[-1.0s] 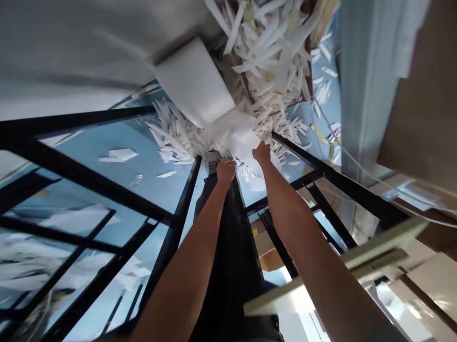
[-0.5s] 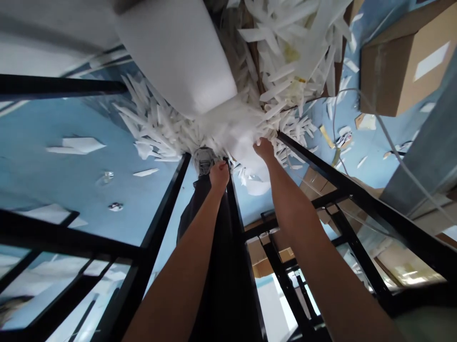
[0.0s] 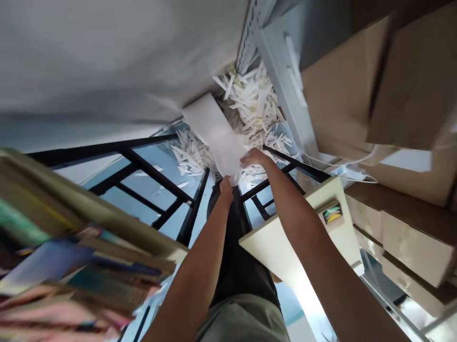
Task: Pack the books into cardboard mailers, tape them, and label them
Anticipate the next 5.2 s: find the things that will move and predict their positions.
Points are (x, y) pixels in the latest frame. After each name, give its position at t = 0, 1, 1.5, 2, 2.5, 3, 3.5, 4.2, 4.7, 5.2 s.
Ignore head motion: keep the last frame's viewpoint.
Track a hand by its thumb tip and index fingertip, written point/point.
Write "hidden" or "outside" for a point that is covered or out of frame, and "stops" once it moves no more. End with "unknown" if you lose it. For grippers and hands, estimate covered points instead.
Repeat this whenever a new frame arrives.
white foam wrapping sheet: (228, 155) (287, 257) (324, 304) (328, 294) (300, 246) (292, 235) (286, 236) (291, 245) (289, 240) (282, 227)
tan book with colorful semicircles: (331, 216) (331, 216) (331, 216) (331, 216) (331, 216) (331, 216) (331, 216) (326, 220) (350, 227) (346, 292)
left hand: (230, 176)/(231, 175) outside/(246, 337) outside (334, 337)/(329, 320) (305, 288)/(303, 280) (292, 267)/(290, 260) (286, 246)/(295, 224) (312, 223)/(309, 208) (344, 222)/(343, 212) (361, 303)/(346, 283)
right hand: (240, 165)/(245, 162) outside/(414, 280) outside outside (343, 286)/(341, 279) (322, 275)/(324, 269) (313, 269)/(313, 268) (297, 235)/(293, 247) (301, 231)/(292, 244) (340, 280)/(321, 269)

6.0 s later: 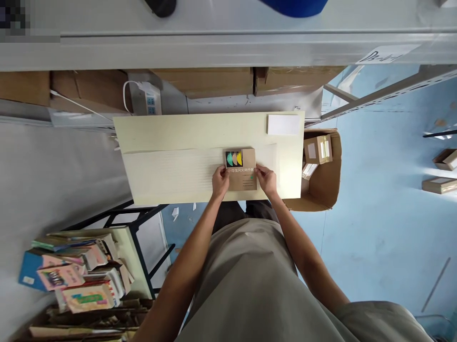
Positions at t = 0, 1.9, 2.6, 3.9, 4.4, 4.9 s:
white foam wrapping sheet: (200, 173) (196, 168) (173, 167) (173, 175) (184, 178) (184, 178)
tan book with colorful semicircles: (240, 169) (239, 168) (229, 168) (208, 166) (205, 172) (205, 172)
yellow and black utility knife: (161, 7) (161, 7) (161, 7) (161, 7) (161, 7) outside
left hand: (231, 166)/(229, 166) (231, 169)/(228, 168) (239, 189)/(233, 175) (194, 182)/(196, 172) (133, 87)/(129, 43) (78, 67)/(73, 15)

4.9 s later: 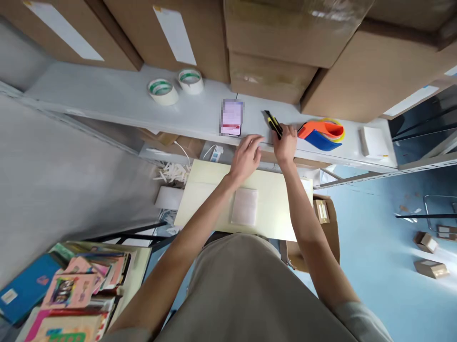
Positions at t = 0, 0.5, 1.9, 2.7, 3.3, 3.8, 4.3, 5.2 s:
white foam wrapping sheet: (239, 206) (239, 206) (236, 202) (243, 204) (245, 207) (245, 207) (245, 207) (250, 207)
yellow and black utility knife: (274, 124) (259, 196) (236, 199) (232, 224) (248, 217) (285, 141) (270, 122) (276, 126)
left hand: (256, 150)/(264, 140) (231, 216)/(234, 202) (228, 208)/(234, 192) (232, 211)/(235, 192) (234, 210)/(233, 194) (273, 166)/(278, 147) (265, 163)/(268, 147) (243, 215)/(242, 207)
right hand: (276, 132)/(276, 125) (257, 200)/(260, 194) (235, 204)/(239, 195) (233, 230)/(233, 222) (248, 224)/(250, 211) (284, 151)/(288, 139) (276, 128)/(274, 121) unknown

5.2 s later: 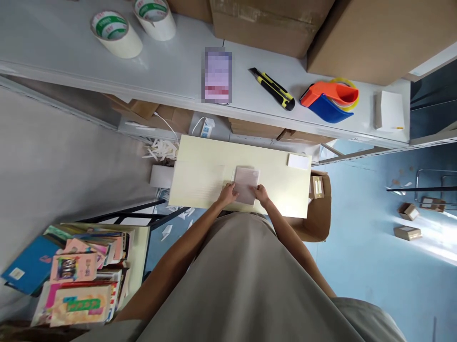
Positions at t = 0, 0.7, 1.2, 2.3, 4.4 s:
white foam wrapping sheet: (246, 185) (260, 175) (258, 175) (263, 185) hidden
tan book with colorful semicircles: (246, 185) (262, 175) (259, 175) (262, 182) hidden
left hand: (239, 193)/(237, 186) (234, 175)/(248, 173) (257, 179)/(256, 174) (250, 180)/(247, 173) unknown

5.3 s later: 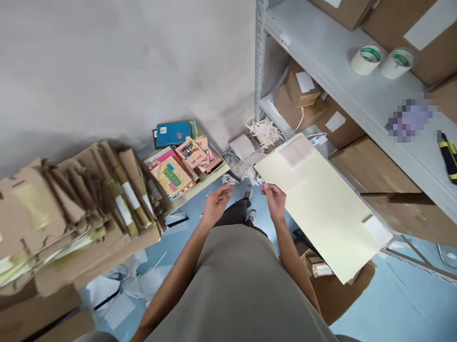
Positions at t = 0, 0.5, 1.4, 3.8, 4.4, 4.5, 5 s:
cardboard mailer box with white labels: (25, 214) (25, 214) (52, 219) (345, 211) (348, 212) (350, 213) (344, 214)
left hand: (235, 192)/(233, 186) (166, 221)/(174, 207) outside (345, 189)/(333, 186) (336, 198)/(328, 189) (330, 197)/(326, 187) (336, 203)/(338, 187)
right hand: (265, 183)/(261, 189) (196, 209)/(202, 210) outside/(33, 216) (377, 232)/(363, 221) (383, 230)/(371, 222) (382, 238)/(373, 229) (368, 235)/(369, 227)

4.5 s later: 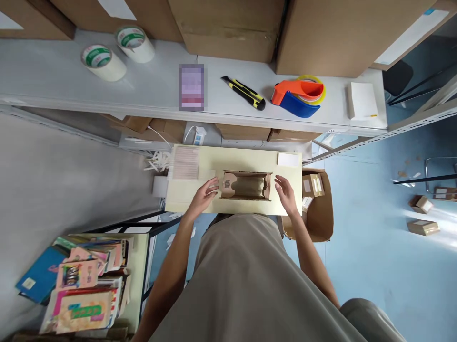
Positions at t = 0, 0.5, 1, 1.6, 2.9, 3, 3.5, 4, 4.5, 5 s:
orange and blue tape dispenser: (298, 97) (298, 97) (298, 97) (298, 97) (295, 97) (296, 96) (271, 149) (236, 178) (229, 195) (235, 198)
left hand: (221, 191)/(220, 179) (230, 189)/(224, 173) (230, 188)/(229, 184) (225, 183)/(227, 181) (276, 127)/(284, 118) (281, 123)/(290, 114) (251, 172)/(249, 168) (219, 190)/(221, 188) (206, 179)/(214, 182) (208, 184)/(212, 187)
right hand: (273, 186)/(272, 177) (266, 191)/(268, 180) (265, 187)/(264, 185) (265, 185)/(266, 186) (295, 107)/(304, 90) (291, 104)/(300, 87) (260, 159)/(269, 152) (224, 189)/(233, 185) (221, 209)/(233, 202) (222, 203)/(242, 202)

